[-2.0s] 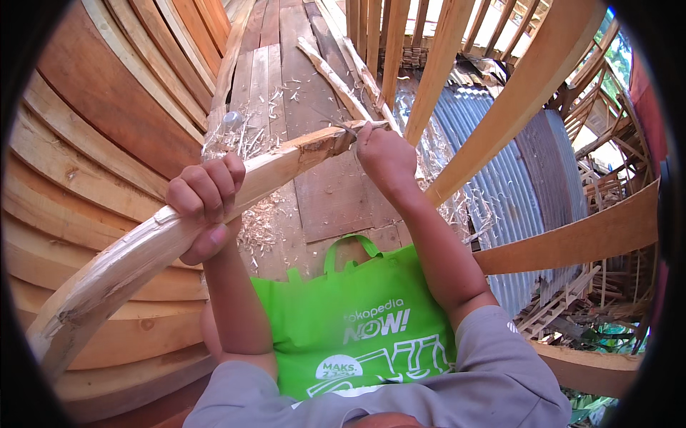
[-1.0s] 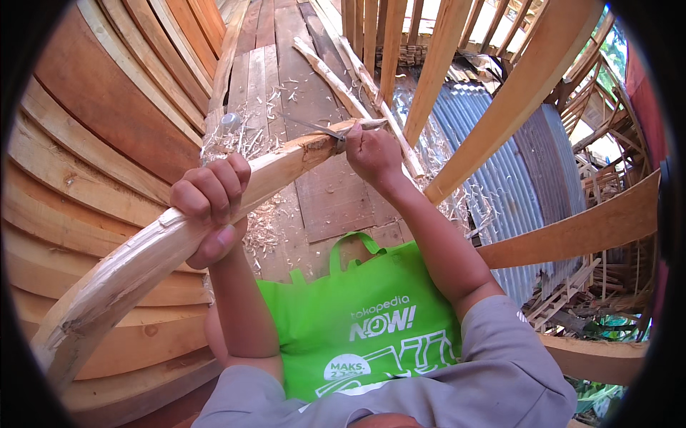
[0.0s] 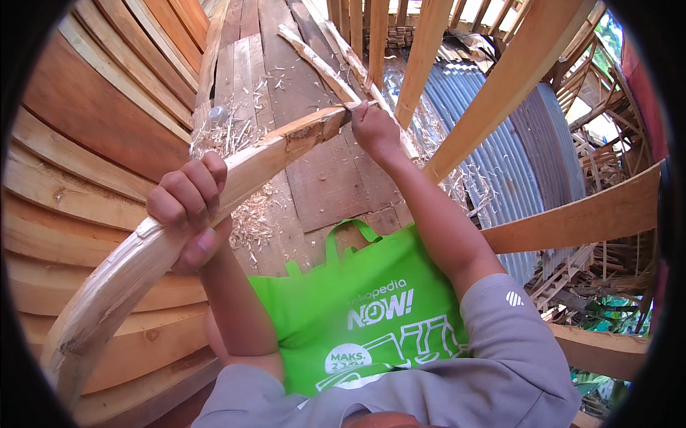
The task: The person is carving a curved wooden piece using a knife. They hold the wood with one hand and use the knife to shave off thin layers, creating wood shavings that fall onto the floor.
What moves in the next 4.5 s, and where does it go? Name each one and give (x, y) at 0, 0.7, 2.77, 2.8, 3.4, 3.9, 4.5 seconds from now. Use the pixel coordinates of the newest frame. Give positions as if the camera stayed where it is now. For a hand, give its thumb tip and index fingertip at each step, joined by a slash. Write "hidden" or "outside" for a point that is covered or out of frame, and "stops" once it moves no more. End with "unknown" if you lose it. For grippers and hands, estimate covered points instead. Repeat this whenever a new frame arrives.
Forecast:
curved pale wooden stick: (197, 203) (196, 200) (195, 212) (194, 212) (171, 223) (171, 221) (196, 215)
steel carving knife: (347, 109) (346, 106) (338, 112) (339, 113) (349, 112) (372, 115) (333, 115)
left hand: (209, 238)/(181, 229) (207, 232)/(178, 218) (215, 239)/(184, 224) (215, 239)/(185, 224) (231, 227)/(205, 189) (226, 218)/(205, 198) (212, 245)/(187, 230)

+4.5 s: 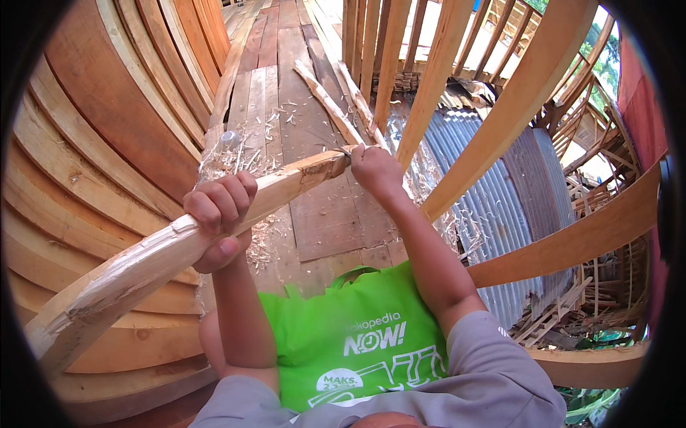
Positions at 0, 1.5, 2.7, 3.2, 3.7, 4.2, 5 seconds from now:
curved pale wooden stick: (223, 216) (225, 208) (214, 213) (230, 210) (227, 202) (233, 203) (231, 210)
steel carving knife: (344, 151) (351, 141) (354, 141) (369, 149) (358, 145) (368, 149) (373, 152)
left hand: (234, 245)/(212, 228) (237, 237)/(210, 221) (234, 235)/(208, 214) (235, 238)/(210, 223) (232, 231)/(210, 212) (236, 235)/(214, 220) (241, 243)/(216, 227)
right hand: (361, 144)/(365, 164) (372, 140)/(378, 157) (372, 142)/(376, 158) (383, 146)/(386, 162) (373, 144)/(372, 161) (382, 146)/(380, 164) (384, 148)/(386, 164)

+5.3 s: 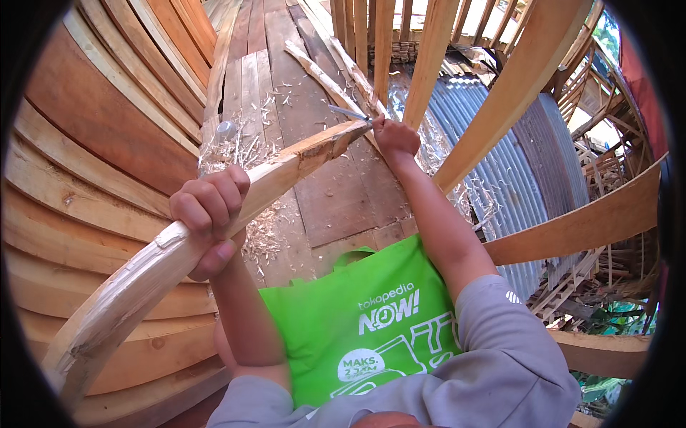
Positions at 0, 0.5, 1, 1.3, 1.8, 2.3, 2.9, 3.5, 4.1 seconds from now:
steel carving knife: (358, 117) (362, 125) (320, 129) (306, 133) (346, 126) (317, 134) (351, 126) (365, 129) (335, 131)
left hand: (230, 247)/(203, 234) (231, 246)/(203, 234) (214, 227)/(189, 218) (215, 229)/(193, 221) (223, 224)/(200, 218) (219, 233)/(196, 225) (223, 230)/(196, 222) (225, 236)/(199, 227) (205, 229)/(183, 221)
right hand: (381, 116)/(386, 135) (372, 122)/(375, 139) (354, 123)/(353, 145) (337, 131)/(347, 153) (369, 122)/(369, 140) (340, 128)/(348, 146) (365, 122)/(367, 139) (379, 122)/(380, 138) (337, 147)/(357, 127)

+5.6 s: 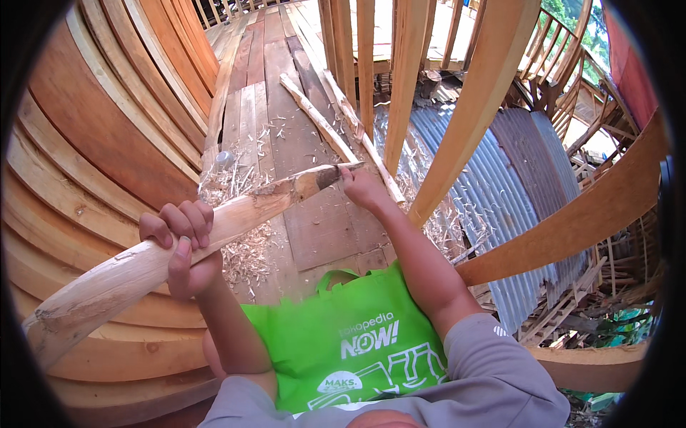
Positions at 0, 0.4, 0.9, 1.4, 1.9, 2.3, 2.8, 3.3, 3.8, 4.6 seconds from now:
curved pale wooden stick: (195, 238) (201, 232) (199, 235) (194, 241) (185, 244) (179, 247) (191, 241) (203, 234) stops
steel carving knife: (339, 168) (364, 173) (341, 167) (332, 171) (347, 163) (344, 166) (346, 160) (345, 158) (339, 158) (299, 161)
left hand: (184, 243)/(166, 240) (199, 240)/(178, 235) (200, 246)/(177, 239) (199, 250)/(178, 243) (207, 242)/(183, 234) (211, 245)/(186, 231) (209, 249)/(187, 234) (204, 253)/(181, 239) stops
right hand: (342, 170)/(352, 189) (360, 170)/(368, 179) (348, 169)/(358, 185) (339, 172)/(353, 189) (350, 160)/(359, 179) (348, 170)/(354, 179) (353, 167)/(355, 183) (348, 164)/(353, 182) (346, 166)/(348, 185) (314, 174)/(320, 193)

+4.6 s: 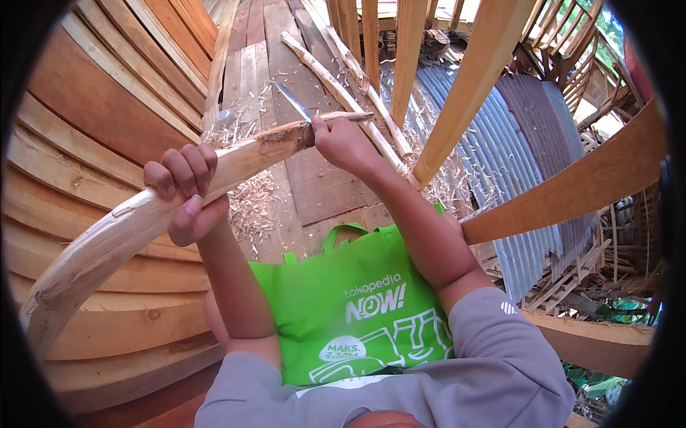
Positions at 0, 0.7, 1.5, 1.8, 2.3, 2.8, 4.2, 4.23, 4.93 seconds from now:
steel carving knife: (301, 110) (323, 108) (299, 114) (301, 112) (300, 114) (305, 109) (307, 100) (314, 94) (268, 127)
left hand: (194, 202)/(170, 191) (194, 198)/(168, 188) (193, 197)/(167, 185) (193, 192)/(168, 182) (193, 193)/(169, 185) (194, 188)/(168, 180) (197, 190)/(171, 182) stops
right hand: (317, 122)/(324, 143) (331, 113)/(339, 138) (315, 132)/(321, 152) (319, 127)/(325, 153) (317, 127)/(320, 153) (321, 124)/(328, 144) (314, 99)/(348, 128) (323, 94)/(353, 124) (293, 136)/(303, 135)

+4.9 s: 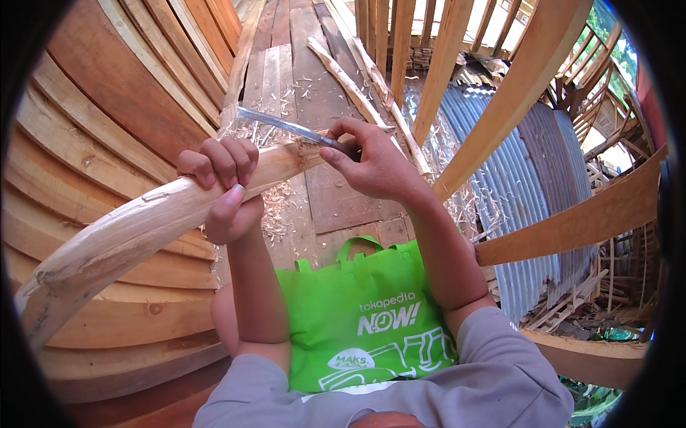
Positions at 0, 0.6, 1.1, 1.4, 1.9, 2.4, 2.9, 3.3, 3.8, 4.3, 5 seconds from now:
curved pale wooden stick: (221, 182) (212, 185) (207, 189) (205, 191) (167, 211) (152, 226) (150, 218) (151, 216) (151, 212) (152, 217) (157, 215)
steel carving knife: (304, 133) (295, 139) (292, 139) (350, 115) (314, 133) (270, 136) (309, 131) (314, 131) (372, 92) (315, 120) (314, 137)
left hand: (233, 195)/(206, 181) (239, 189)/(209, 172) (241, 192)/(210, 173) (252, 188)/(220, 168) (200, 222)/(162, 177) (170, 208)/(171, 198) (174, 204)/(169, 194) (171, 204)/(166, 193) (181, 196)/(170, 185) (172, 198)/(164, 188) (170, 189)/(158, 187)
right hand: (329, 145)/(337, 146) (328, 139)/(335, 169) (329, 128)/(345, 154) (365, 107)/(378, 135) (346, 136)/(352, 162) (311, 133)/(324, 150) (321, 125)/(335, 150) (324, 120)/(343, 145) (389, 85)/(403, 110) (352, 114)/(370, 132) (329, 158)/(335, 170)

